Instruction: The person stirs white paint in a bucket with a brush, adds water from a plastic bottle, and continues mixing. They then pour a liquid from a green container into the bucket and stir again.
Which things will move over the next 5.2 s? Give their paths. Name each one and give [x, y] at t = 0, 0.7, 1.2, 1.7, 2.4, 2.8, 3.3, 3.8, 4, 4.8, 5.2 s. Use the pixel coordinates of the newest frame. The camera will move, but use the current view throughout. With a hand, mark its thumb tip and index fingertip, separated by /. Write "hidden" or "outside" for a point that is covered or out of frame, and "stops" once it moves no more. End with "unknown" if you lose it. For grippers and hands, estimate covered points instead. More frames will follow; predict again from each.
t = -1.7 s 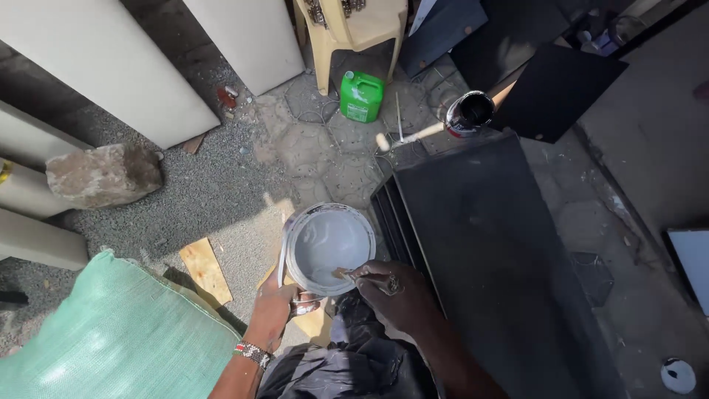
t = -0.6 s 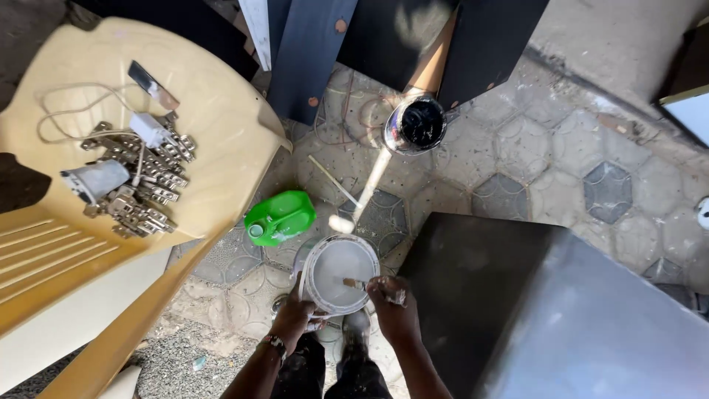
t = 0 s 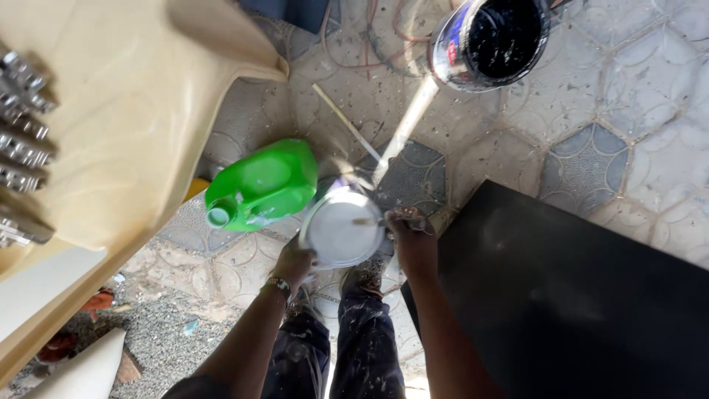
purple bucket of white paint: [341, 226] [349, 226] [349, 226] [349, 226] [349, 226] [349, 226] [349, 226] [336, 221] [326, 242] outside outside
dark-handled stirring brush: [385, 223] hidden hidden hidden [382, 211] [382, 211] [375, 212] [352, 254] [340, 310] outside outside
open can of black paint: [493, 40] [493, 40] [482, 41] [484, 43] [438, 94] [452, 69] [434, 102] stops
left hand: [317, 255]/[308, 231] [467, 109]/[449, 94] [460, 119]/[454, 107] [454, 116]/[454, 110] [393, 143]/[372, 136] [375, 159]/[365, 152] [308, 222]/[308, 218] [305, 247]/[312, 238] [291, 274]/[299, 257] outside outside
right hand: [390, 213]/[398, 211] [474, 98]/[492, 102] [463, 96]/[480, 95] [468, 99]/[480, 98] [431, 166]/[447, 154] [435, 141]/[446, 131] [400, 228]/[403, 208] [349, 249]/[353, 240] [336, 292]/[338, 282] outside outside

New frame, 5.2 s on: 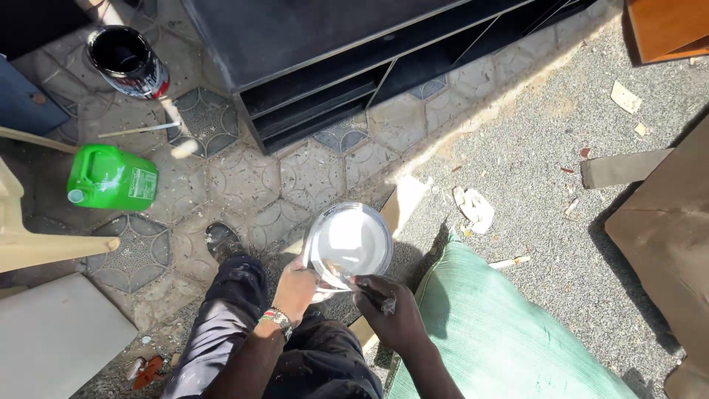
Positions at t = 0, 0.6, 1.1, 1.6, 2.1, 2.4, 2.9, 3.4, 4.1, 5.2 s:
purple bucket of white paint: [348, 245] [336, 290] [249, 312] outside outside outside [167, 394] outside outside outside
dark-handled stirring brush: [360, 287] outside outside outside outside outside outside hidden outside outside
left hand: [320, 279]/[324, 252] [305, 347]/[291, 294] outside/[179, 342] outside outside outside outside outside outside outside
right hand: [358, 289]/[353, 274] [376, 354]/[372, 320] outside outside outside outside outside outside outside outside

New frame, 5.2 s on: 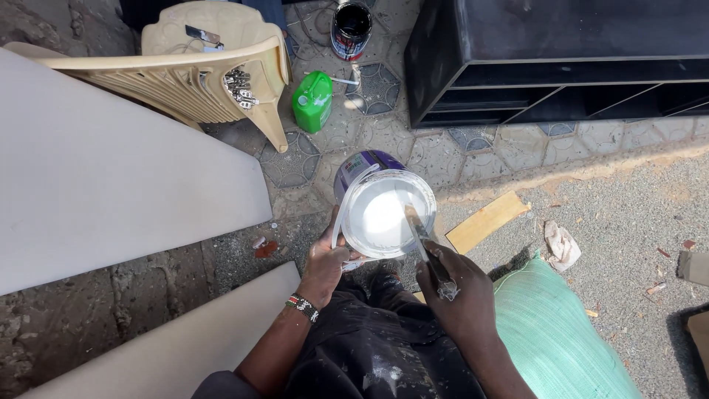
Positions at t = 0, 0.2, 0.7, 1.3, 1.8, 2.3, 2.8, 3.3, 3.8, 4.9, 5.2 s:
purple bucket of white paint: [384, 207] [383, 208] [378, 211] [378, 216] [386, 223] [388, 222] [382, 216] [372, 206] [370, 197] [393, 214] [397, 213]
dark-handled stirring brush: [428, 250] [422, 249] [423, 255] [425, 252] [427, 252] [413, 266] [429, 270] [438, 267] [425, 249] [424, 267] [447, 252]
left hand: [351, 251]/[339, 207] [349, 255]/[337, 208] [344, 254]/[334, 211] [347, 254]/[334, 213] [359, 256]/[348, 216] [355, 258]/[366, 235] [348, 254]/[347, 213] [339, 258]/[339, 212] [348, 251]/[342, 208] [362, 256]/[349, 212] [365, 255]/[353, 212]
right hand: [422, 267]/[423, 243] [422, 263]/[421, 245] [431, 264]/[427, 251] [426, 264]/[422, 249] [423, 263]/[424, 245] [415, 277]/[405, 265] [425, 279]/[419, 264] [434, 284]/[435, 261] [424, 274]/[425, 246] [417, 276]/[420, 267] [434, 268]/[439, 244]

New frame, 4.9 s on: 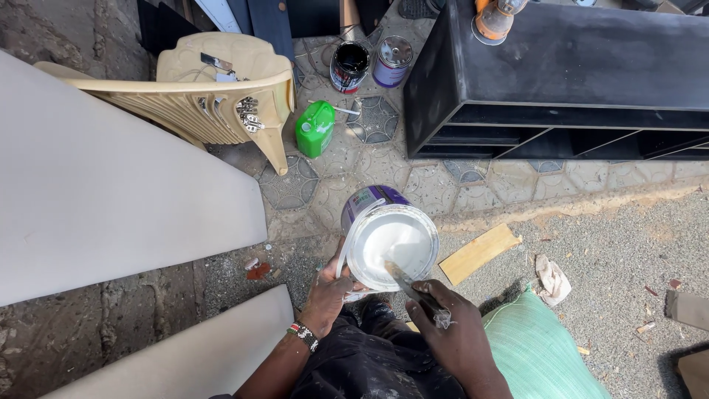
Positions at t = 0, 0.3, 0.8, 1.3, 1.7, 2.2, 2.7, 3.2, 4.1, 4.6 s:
purple bucket of white paint: [389, 241] [392, 239] [395, 234] [394, 222] [406, 203] [404, 153] [371, 110] [364, 109] [363, 97] [363, 97]
dark-handled stirring brush: [417, 294] [439, 281] [429, 285] [437, 261] [441, 243] [447, 165] [382, 122] [382, 117] [383, 111] [383, 111]
green plastic jug: [315, 129] [315, 129] [315, 129] [315, 129] [315, 129] [315, 129] [315, 129] [315, 129] [322, 118] [321, 103]
small white jug cap: [306, 126] [306, 126] [306, 126] [306, 126] [306, 126] [306, 126] [306, 126] [306, 126] [316, 94] [317, 79]
left hand: [356, 281]/[346, 236] [359, 280]/[349, 237] [359, 274]/[351, 233] [363, 264]/[350, 226] [380, 248]/[359, 214] [386, 198]/[380, 175] [361, 148]/[352, 139] [359, 139]/[355, 142] [320, 118]/[321, 125] [312, 101]/[315, 105]
right hand: [410, 303]/[412, 294] [426, 296]/[432, 272] [430, 295]/[424, 280] [429, 279]/[430, 255] [440, 256]/[432, 243] [444, 169]/[439, 168] [385, 124]/[387, 128] [383, 118]/[385, 123] [346, 106]/[341, 105] [325, 107]/[330, 109]

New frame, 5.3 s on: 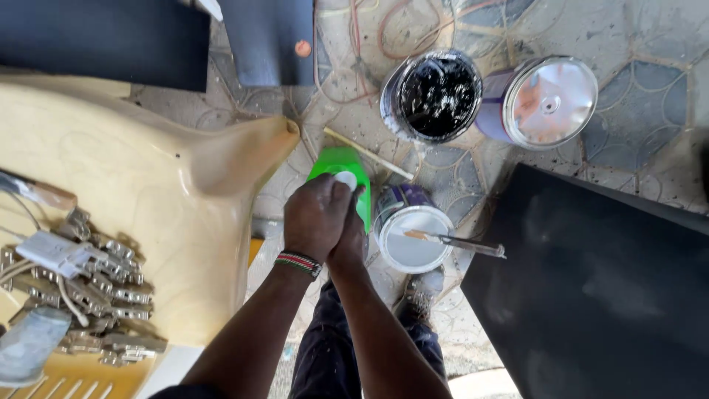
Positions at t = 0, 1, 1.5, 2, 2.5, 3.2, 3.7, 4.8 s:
green plastic jug: [341, 186] [379, 195] [377, 197] [377, 199] [377, 200] [367, 191] [330, 214] [319, 230]
small white jug cap: [346, 181] [366, 136] [369, 125] [373, 124] [373, 125] [349, 141] [320, 189] [305, 227]
left hand: [340, 181]/[334, 197] [358, 140]/[357, 157] [357, 130]/[356, 147] [359, 133]/[357, 149] [357, 134]/[353, 150] [337, 152]/[334, 165] [315, 187]/[315, 181] [304, 220]/[293, 206]
right hand: [335, 217]/[358, 196] [427, 164]/[423, 169] [434, 155]/[443, 164] [435, 154]/[448, 164] [436, 151]/[450, 159] [402, 176]/[402, 179] [336, 220]/[344, 213] [345, 236]/[352, 234]

